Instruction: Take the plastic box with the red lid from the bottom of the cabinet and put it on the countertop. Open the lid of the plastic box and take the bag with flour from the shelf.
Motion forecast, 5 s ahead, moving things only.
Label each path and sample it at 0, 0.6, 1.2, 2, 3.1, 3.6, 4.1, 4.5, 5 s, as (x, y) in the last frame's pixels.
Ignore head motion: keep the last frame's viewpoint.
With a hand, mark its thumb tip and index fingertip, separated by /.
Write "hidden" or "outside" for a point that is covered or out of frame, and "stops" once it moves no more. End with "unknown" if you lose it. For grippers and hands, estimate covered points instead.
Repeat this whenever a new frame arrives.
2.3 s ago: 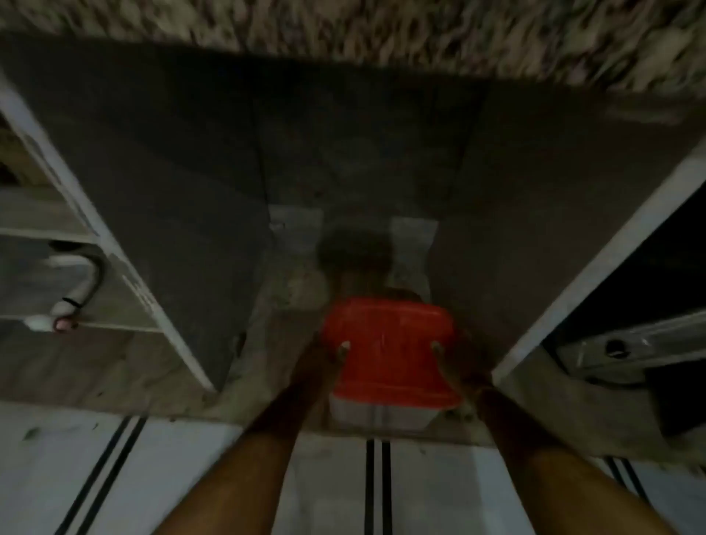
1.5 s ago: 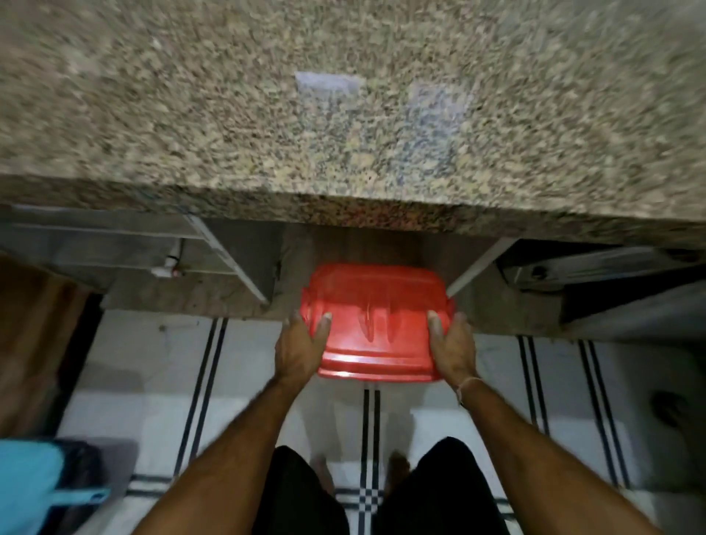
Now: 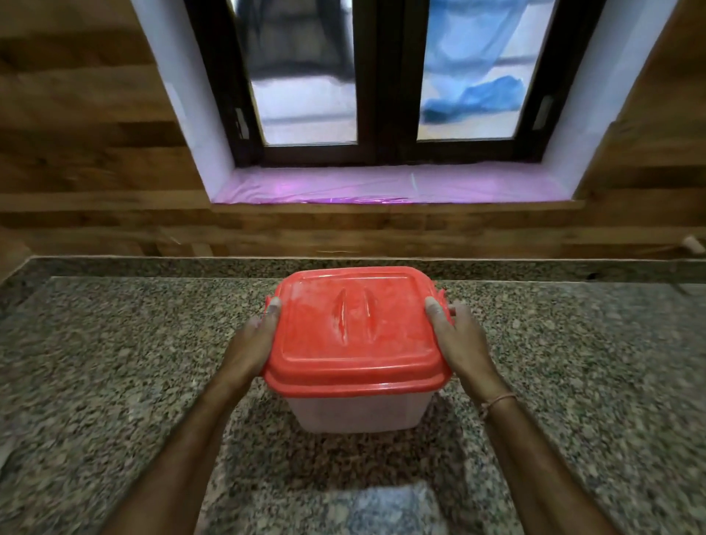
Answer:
translucent plastic box: (360, 409) (333, 369) stops
red plastic lid: (356, 329) (358, 339) (346, 326) (527, 371) (477, 383) stops
left hand: (276, 295)/(285, 342) (243, 309)/(254, 310) (263, 302)/(241, 281) (466, 330)/(428, 293) (453, 319)/(408, 281) (86, 319)/(30, 276) outside outside outside
right hand: (431, 296)/(434, 315) (442, 303)/(421, 318) (403, 299)/(414, 290) (601, 373)/(600, 368) (521, 323)/(531, 306) (166, 265)/(187, 227) outside outside outside

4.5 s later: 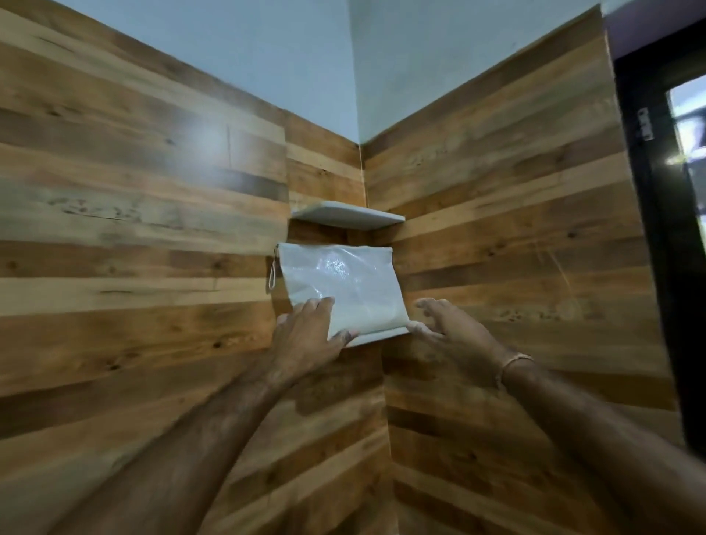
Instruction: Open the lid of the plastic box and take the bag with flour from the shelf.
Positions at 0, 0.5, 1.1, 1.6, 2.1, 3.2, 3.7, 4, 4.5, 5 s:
white zip bag of flour: (346, 289) (339, 302) (357, 298) (442, 359) outside outside outside outside outside outside
left hand: (354, 326)/(331, 295) (315, 258)/(301, 246) (319, 243)/(314, 239) (382, 282)/(367, 288) outside outside outside outside outside outside
right hand: (408, 323)/(414, 302) (354, 259)/(352, 244) (383, 246)/(393, 249) (475, 287)/(506, 289) outside outside outside outside outside outside

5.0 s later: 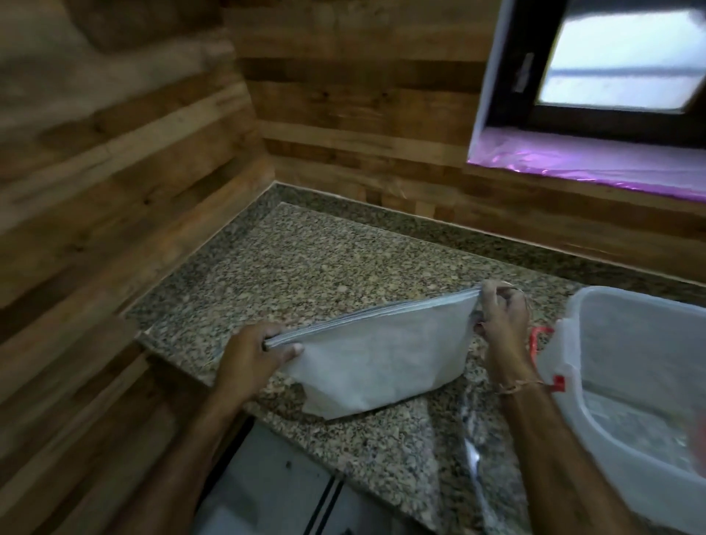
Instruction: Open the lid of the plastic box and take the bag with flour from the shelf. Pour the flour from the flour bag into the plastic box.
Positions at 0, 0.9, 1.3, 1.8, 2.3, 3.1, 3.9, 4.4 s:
white zip bag of flour: (384, 355) (375, 355) (373, 359) (364, 382) (366, 381) (362, 364) outside outside
left hand: (305, 344)/(297, 347) (284, 348)/(290, 355) (265, 342)/(288, 354) (273, 374)/(279, 362) (296, 339)/(314, 370) (316, 346)/(317, 344) (684, 319)/(658, 284) (687, 334)/(686, 346)
right hand: (488, 281)/(483, 292) (465, 329)/(469, 344) (495, 322)/(463, 337) (475, 353)/(462, 345) (413, 338)/(449, 366) (429, 336)/(437, 340) outside outside

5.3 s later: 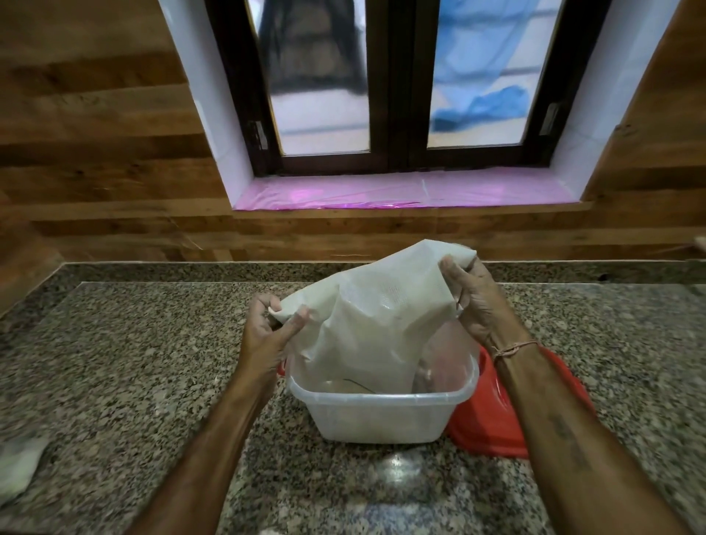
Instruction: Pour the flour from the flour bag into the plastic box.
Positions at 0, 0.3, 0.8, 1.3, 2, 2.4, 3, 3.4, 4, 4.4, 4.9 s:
white zip bag of flour: (373, 322) (374, 324) (374, 323) (374, 322) (372, 322) (381, 317) (366, 319) (375, 320) (359, 316) stops
left hand: (308, 313)/(285, 305) (298, 304)/(290, 296) (289, 287)/(287, 283) (286, 291)/(287, 288) (321, 277)/(316, 273) (381, 249)/(372, 256) (403, 242)/(394, 222) (426, 219)/(419, 223) (404, 215)/(397, 224) (395, 204)/(387, 214) (413, 219)/(403, 224)
right hand: (442, 258)/(437, 249) (445, 263)/(451, 254) (464, 259)/(469, 255) (473, 257)/(478, 253) (450, 256)/(454, 256) (442, 267)/(470, 238) (425, 295)/(438, 308) (427, 294)/(444, 304) (437, 303)/(439, 286) (437, 312)/(447, 318) (438, 295)/(439, 297)

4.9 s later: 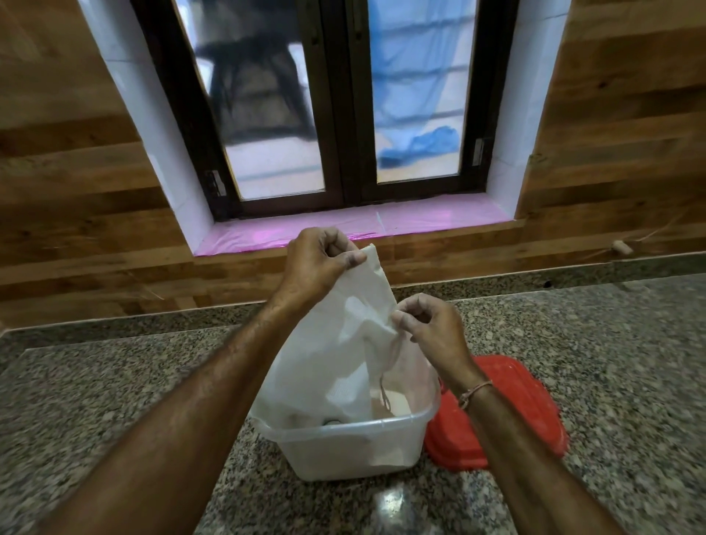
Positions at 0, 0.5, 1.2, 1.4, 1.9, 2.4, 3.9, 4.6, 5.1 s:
white zip bag of flour: (329, 347) (338, 349) (331, 341) (335, 341) (335, 343) (334, 343) (348, 328) (334, 345) (325, 340)
left hand: (363, 250)/(355, 255) (385, 261)/(371, 267) (316, 297)/(302, 301) (326, 292)/(315, 298) (342, 289)/(318, 290) (300, 293)/(286, 286) (324, 324)/(290, 310) (250, 317)/(246, 314) (301, 284)/(281, 255)
right hand: (396, 317)/(397, 319) (391, 291)/(395, 301) (384, 326)/(387, 314) (399, 335)/(402, 313) (391, 285)/(404, 292) (355, 287)/(364, 286) (338, 280)/(345, 280) (397, 294)/(408, 295) (394, 271)/(403, 285)

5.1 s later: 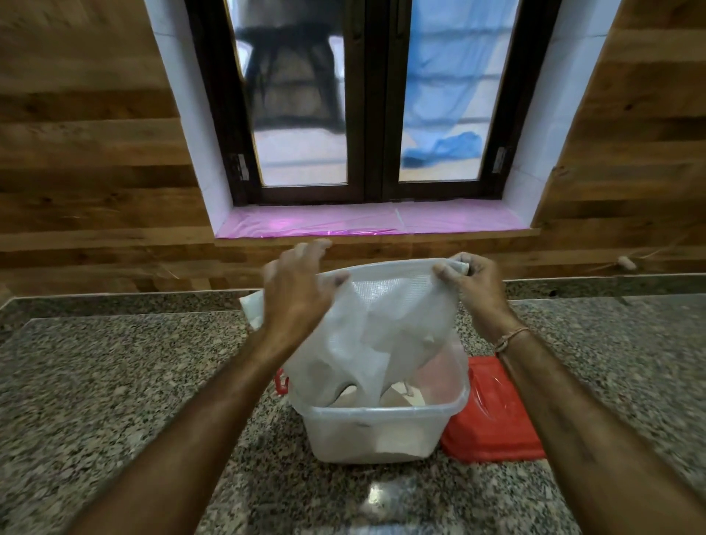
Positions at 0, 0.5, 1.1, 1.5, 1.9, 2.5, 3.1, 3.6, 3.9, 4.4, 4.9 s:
white zip bag of flour: (364, 327) (371, 313) (362, 313) (370, 316) (366, 323) (369, 324) (379, 327) (382, 319) (387, 312) (382, 301) (375, 303)
left hand: (347, 271)/(327, 241) (373, 250)/(381, 248) (375, 238)/(369, 251) (382, 239)/(376, 255) (398, 248)/(399, 261) (407, 252)/(395, 266) (324, 292)/(321, 274) (316, 315)/(311, 307) (296, 286)/(281, 283) (312, 315)/(294, 263) (290, 333)/(298, 322)
right hand: (433, 266)/(441, 280) (427, 300)/(449, 316) (421, 300)/(432, 308) (435, 287)/(441, 301) (437, 298)/(448, 308) (443, 277)/(442, 285) (452, 306)/(451, 304) (463, 300)/(458, 298) (474, 297)/(467, 296) (461, 269)/(453, 267) (450, 288)/(443, 282)

